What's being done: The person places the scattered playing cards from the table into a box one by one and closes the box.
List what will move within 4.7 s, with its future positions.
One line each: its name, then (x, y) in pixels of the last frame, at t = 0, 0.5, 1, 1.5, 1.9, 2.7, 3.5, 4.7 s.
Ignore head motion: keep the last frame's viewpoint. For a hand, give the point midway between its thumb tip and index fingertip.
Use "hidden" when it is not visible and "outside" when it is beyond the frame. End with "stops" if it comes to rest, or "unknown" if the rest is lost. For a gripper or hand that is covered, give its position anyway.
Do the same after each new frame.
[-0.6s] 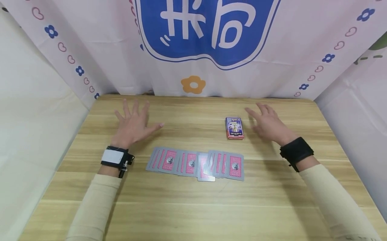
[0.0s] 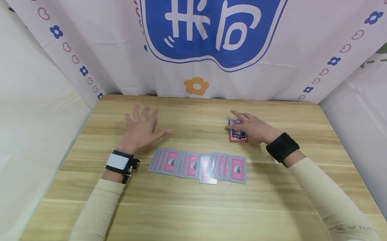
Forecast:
purple playing card box: (238, 131) (250, 134) (247, 137) (239, 150) (238, 151) (238, 150) (238, 152) (239, 155)
left hand: (159, 120) (170, 126) (209, 144) (219, 147) (215, 150) (216, 148) (218, 149) (223, 151)
right hand: (233, 130) (245, 135) (238, 138) (229, 150) (225, 152) (223, 150) (223, 147) (223, 154)

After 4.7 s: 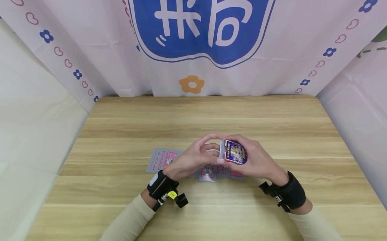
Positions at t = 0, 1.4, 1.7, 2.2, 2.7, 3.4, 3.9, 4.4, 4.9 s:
purple playing card box: (235, 152) (250, 159) (252, 158) (255, 159) (255, 158) (256, 158) (255, 158) (255, 159) (253, 160)
pink-backed playing card: (236, 171) (233, 158) (230, 150) (233, 144) (233, 142) (239, 146) (241, 149) (244, 153) (243, 155)
left hand: (219, 149) (223, 159) (217, 151) (227, 149) (229, 148) (230, 153) (228, 145) (233, 154) (235, 158)
right hand: (219, 152) (237, 157) (238, 157) (240, 156) (241, 155) (241, 154) (241, 155) (240, 157) (239, 158)

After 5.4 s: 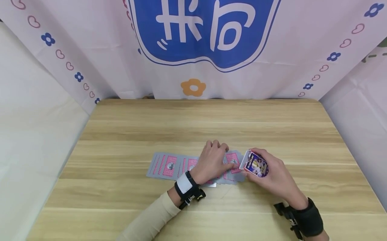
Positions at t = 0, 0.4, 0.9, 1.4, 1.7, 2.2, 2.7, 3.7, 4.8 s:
pink-backed playing card: (233, 165) (232, 163) (229, 162) (233, 151) (234, 147) (240, 154) (243, 154) (245, 160) hidden
pink-backed playing card: hidden hidden hidden (232, 169) (232, 169) (232, 169) (232, 169) (232, 169) (229, 161)
left hand: (226, 159) (224, 160) (221, 163) (221, 154) (223, 150) (227, 158) (229, 150) (235, 162) (219, 162)

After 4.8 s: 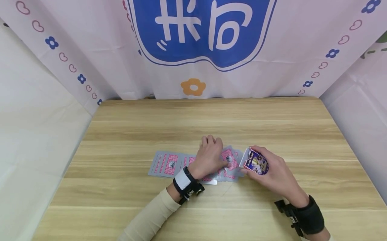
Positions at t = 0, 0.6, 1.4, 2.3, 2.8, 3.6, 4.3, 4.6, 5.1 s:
pink-backed playing card: (229, 159) (229, 149) (237, 150) (246, 157) (248, 157) hidden hidden hidden hidden
pink-backed playing card: hidden (230, 170) (230, 170) (230, 170) (230, 165) (231, 160) (233, 149) (235, 144) (237, 149)
left hand: (220, 160) (223, 149) (231, 148) (237, 154) (240, 158) (224, 156) (223, 153) (227, 147) (228, 153)

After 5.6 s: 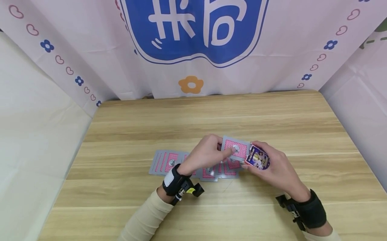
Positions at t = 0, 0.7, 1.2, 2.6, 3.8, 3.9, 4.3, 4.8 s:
pink-backed playing card: (235, 149) (244, 154) hidden hidden hidden hidden hidden hidden
pink-backed playing card: (232, 165) (232, 165) (232, 165) (231, 144) (238, 153) (240, 156) hidden hidden
left hand: (225, 154) (230, 152) (236, 157) (216, 145) (224, 153) (226, 156) (231, 153) (230, 153)

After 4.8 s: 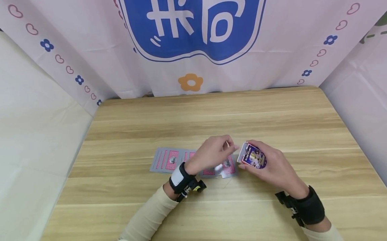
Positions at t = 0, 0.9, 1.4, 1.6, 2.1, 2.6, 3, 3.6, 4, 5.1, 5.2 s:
pink-backed playing card: (227, 165) (224, 157) (224, 143) (229, 143) (235, 143) (241, 148) (243, 151) (244, 152) hidden hidden hidden
pink-backed playing card: hidden hidden (224, 166) (224, 166) (224, 166) (224, 166) (224, 166) (224, 166) (224, 166) (221, 159) (221, 157)
left hand: (230, 150) (215, 157) (218, 140) (223, 137) (229, 141) (230, 142) (235, 149) (235, 153) (232, 148) (213, 155) (212, 154)

